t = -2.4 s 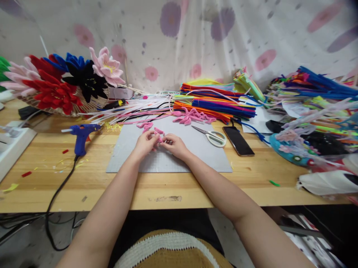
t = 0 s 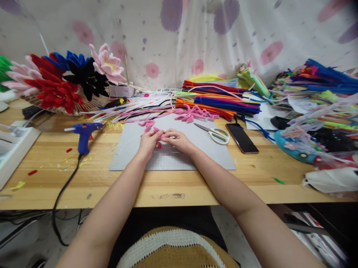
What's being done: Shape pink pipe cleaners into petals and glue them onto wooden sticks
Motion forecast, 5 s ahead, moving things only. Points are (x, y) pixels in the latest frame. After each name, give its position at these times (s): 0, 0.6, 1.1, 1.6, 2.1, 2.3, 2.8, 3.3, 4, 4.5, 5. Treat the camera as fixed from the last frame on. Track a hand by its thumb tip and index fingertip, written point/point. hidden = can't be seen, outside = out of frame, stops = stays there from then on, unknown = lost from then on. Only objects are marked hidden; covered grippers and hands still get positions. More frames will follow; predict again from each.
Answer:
pink pipe cleaner petal: (159, 135) (160, 134) (161, 134) (164, 137) (166, 133) (167, 134) (170, 135) stops
pink pipe cleaner petal: (147, 129) (147, 129) (147, 129) (147, 129) (147, 129) (147, 128) (143, 123) (160, 128) (161, 134) stops
left hand: (164, 130)/(164, 134) (166, 132)/(164, 136) (159, 124)/(161, 131) (163, 131)/(156, 137) (138, 120)/(141, 127) (146, 129)/(143, 130) (143, 126)/(141, 128) (164, 132)/(161, 133) (165, 130)/(161, 135) stops
right hand: (161, 140)/(161, 141) (160, 139)/(160, 142) (165, 138)/(163, 140) (169, 137)/(169, 141) (168, 138)/(167, 139) (168, 139)/(167, 139) (172, 130)/(174, 129) (162, 134)/(164, 131) (162, 138)/(161, 141) (160, 139)/(161, 141) (160, 136)/(161, 139)

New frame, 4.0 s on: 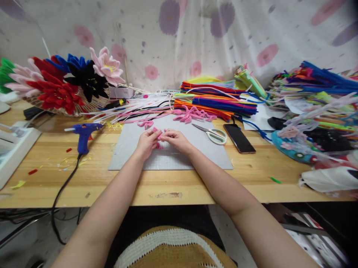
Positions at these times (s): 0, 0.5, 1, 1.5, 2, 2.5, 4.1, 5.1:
pink pipe cleaner petal: (158, 134) (157, 133) (158, 132) (163, 134) (166, 136) (166, 135) (168, 129) hidden
pink pipe cleaner petal: (149, 124) (149, 124) (149, 124) (149, 124) (149, 124) (149, 124) (148, 121) (162, 134)
left hand: (163, 130)/(159, 135) (163, 128)/(159, 133) (163, 128)/(158, 134) (159, 126)/(157, 136) (163, 134)/(159, 138) (163, 133)/(165, 132) (151, 125)/(146, 126) (161, 130)/(159, 133)
right hand: (160, 139)/(159, 141) (158, 139)/(159, 141) (158, 136)/(159, 139) (167, 136)/(169, 139) (171, 138)/(172, 139) (170, 138)/(170, 140) (169, 134)/(170, 134) (162, 136)/(162, 141)

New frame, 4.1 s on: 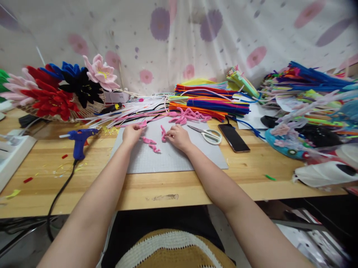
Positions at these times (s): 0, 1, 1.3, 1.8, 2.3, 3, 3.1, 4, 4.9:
pink pipe cleaner petal: (143, 124) (157, 137) (156, 135) (156, 135) (159, 136) (158, 135) (158, 135) (159, 135) hidden
pink pipe cleaner petal: (136, 127) (136, 127) (136, 127) (136, 127) (136, 127) (136, 127) (136, 127) (141, 126) (155, 132)
left hand: (146, 129)/(142, 130) (156, 133)/(155, 136) (159, 134)/(157, 136) (161, 134)/(157, 140) (159, 134)/(155, 142) (160, 138)/(154, 145) (161, 139)/(155, 146) (143, 130)/(142, 126) (161, 132)/(157, 137)
right hand: (165, 136)/(166, 136) (157, 139)/(157, 144) (154, 142)/(156, 144) (154, 141)/(156, 143) (163, 134)/(164, 144) (163, 133)/(167, 140) (163, 133)/(167, 140) (161, 140)/(160, 140) (155, 141)/(158, 144)

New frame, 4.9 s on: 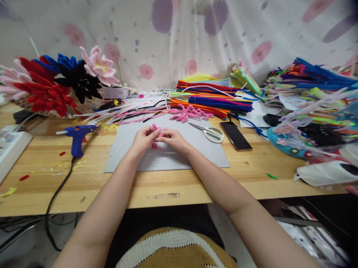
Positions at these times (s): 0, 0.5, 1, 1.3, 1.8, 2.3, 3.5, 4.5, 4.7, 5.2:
pink pipe cleaner petal: hidden hidden hidden hidden hidden hidden (155, 124) (154, 122) (138, 120) (151, 132)
left hand: (162, 130)/(158, 134) (163, 130)/(158, 134) (162, 126)/(158, 130) (162, 128)/(158, 130) (157, 126)/(156, 132) (156, 128)/(152, 134) (161, 130)/(161, 132) (158, 128)/(160, 130) (144, 126)/(145, 129) (138, 127)/(139, 132)
right hand: (156, 139)/(159, 142) (157, 135)/(159, 140) (159, 131)/(161, 138) (160, 130)/(162, 137) (164, 132)/(165, 137) (165, 132)/(165, 137) (160, 135)/(158, 132) (164, 126)/(164, 127) (172, 124)/(170, 125) (172, 125)/(172, 132)

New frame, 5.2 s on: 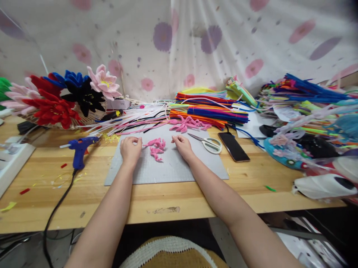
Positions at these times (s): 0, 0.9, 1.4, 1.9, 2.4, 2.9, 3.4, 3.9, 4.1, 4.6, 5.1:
long pink pipe cleaner: (150, 130) (156, 127) (152, 129) (149, 130) (141, 131) (142, 131) (140, 128) stops
left hand: (140, 138)/(140, 142) (142, 128)/(143, 126) (139, 132)/(135, 131) (128, 128)/(128, 125) (112, 108)/(112, 107) (130, 132)/(128, 129) (138, 137)/(137, 135) (139, 136)/(140, 135) (137, 134)/(136, 133) (153, 135)/(154, 133) (158, 145)/(157, 149)
right hand: (172, 136)/(172, 143) (172, 140)/(171, 140) (171, 141)/(170, 142) (170, 141)/(170, 143) (170, 142)/(169, 143) (154, 132)/(150, 134) (155, 122)/(152, 126) (165, 127)/(163, 129) (167, 129)/(164, 131) (165, 130)/(162, 133) (174, 129)/(168, 137)

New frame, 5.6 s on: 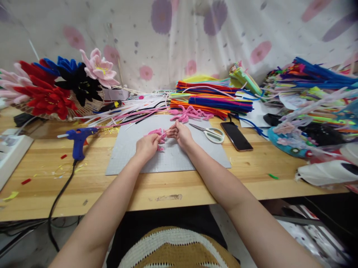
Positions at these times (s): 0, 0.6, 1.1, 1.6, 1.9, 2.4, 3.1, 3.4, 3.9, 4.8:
pink pipe cleaner petal: (156, 132) (156, 132) (159, 133) (156, 133) (156, 133) (154, 133) (154, 133) (148, 130) (147, 130) hidden
thin pale stick: hidden hidden hidden hidden hidden hidden (168, 152) (165, 142) (162, 146) (169, 150)
bunch of bent pink pipe cleaners: (191, 114) (191, 114) (191, 114) (191, 114) (191, 114) (191, 114) (191, 114) (191, 114) (183, 115) (181, 116)
left hand: (160, 137)/(162, 141) (160, 137)/(161, 141) (157, 135)/(160, 135) (158, 138)/(160, 142) (157, 137)/(159, 139) (151, 134)/(150, 135) (170, 144)/(167, 149) (165, 134)/(167, 137) (166, 131)/(166, 129) (170, 108)/(172, 108)
right hand: (178, 117)/(172, 127) (174, 118)/(170, 125) (170, 122)/(170, 127) (168, 123)/(170, 128) (168, 123)/(170, 127) (174, 118)/(176, 124) (191, 114)/(187, 119) (191, 115)/(188, 121) (192, 112)/(192, 111) (189, 105)/(187, 107)

